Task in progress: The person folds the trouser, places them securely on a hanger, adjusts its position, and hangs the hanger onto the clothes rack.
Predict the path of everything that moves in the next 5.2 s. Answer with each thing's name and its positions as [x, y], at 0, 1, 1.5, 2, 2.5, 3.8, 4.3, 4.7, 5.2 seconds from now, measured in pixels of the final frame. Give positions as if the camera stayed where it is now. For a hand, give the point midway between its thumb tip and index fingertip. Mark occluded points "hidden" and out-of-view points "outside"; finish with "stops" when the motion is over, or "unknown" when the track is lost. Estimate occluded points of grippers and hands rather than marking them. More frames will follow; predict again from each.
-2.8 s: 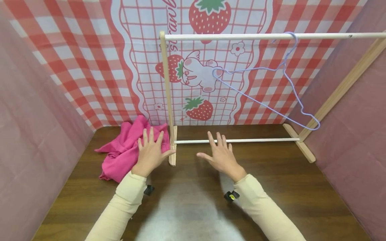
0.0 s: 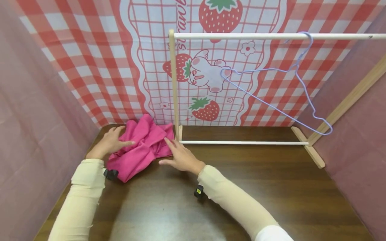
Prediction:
pink trousers: [140, 147] [140, 147] [142, 146] [141, 146] [142, 145] [134, 145] [130, 149] hidden hidden
left hand: [134, 134] [139, 139] [140, 143] [141, 146] [140, 147] [135, 152] [134, 154] [130, 161] [138, 166]
right hand: [166, 149] [155, 149] [155, 150] [159, 153] [160, 155] [151, 154] [151, 155] [150, 160] [160, 164]

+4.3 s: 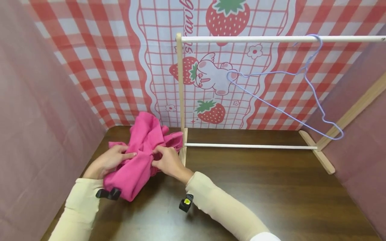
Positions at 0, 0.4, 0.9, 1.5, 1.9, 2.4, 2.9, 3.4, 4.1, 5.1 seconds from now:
pink trousers: [141, 154] [139, 158] [147, 165] [181, 179] [208, 185] [217, 190] stops
left hand: [140, 155] [136, 162] [144, 168] [177, 180] [201, 188] [212, 192] [215, 191] [215, 191] [215, 193] [207, 172]
right hand: [157, 157] [156, 161] [166, 166] [199, 180] [224, 191] [233, 200] [235, 200] [235, 201] [232, 203] [242, 187]

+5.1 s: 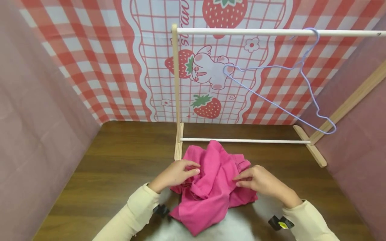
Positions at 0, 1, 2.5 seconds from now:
left hand: [203, 168] [177, 166] [186, 172]
right hand: [238, 182] [252, 158] [249, 171]

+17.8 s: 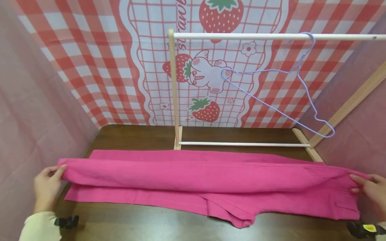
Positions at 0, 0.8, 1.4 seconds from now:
pink trousers: [208, 182] [208, 179] [208, 173]
left hand: [70, 168] [82, 152] [87, 143]
right hand: [356, 174] [340, 161] [333, 149]

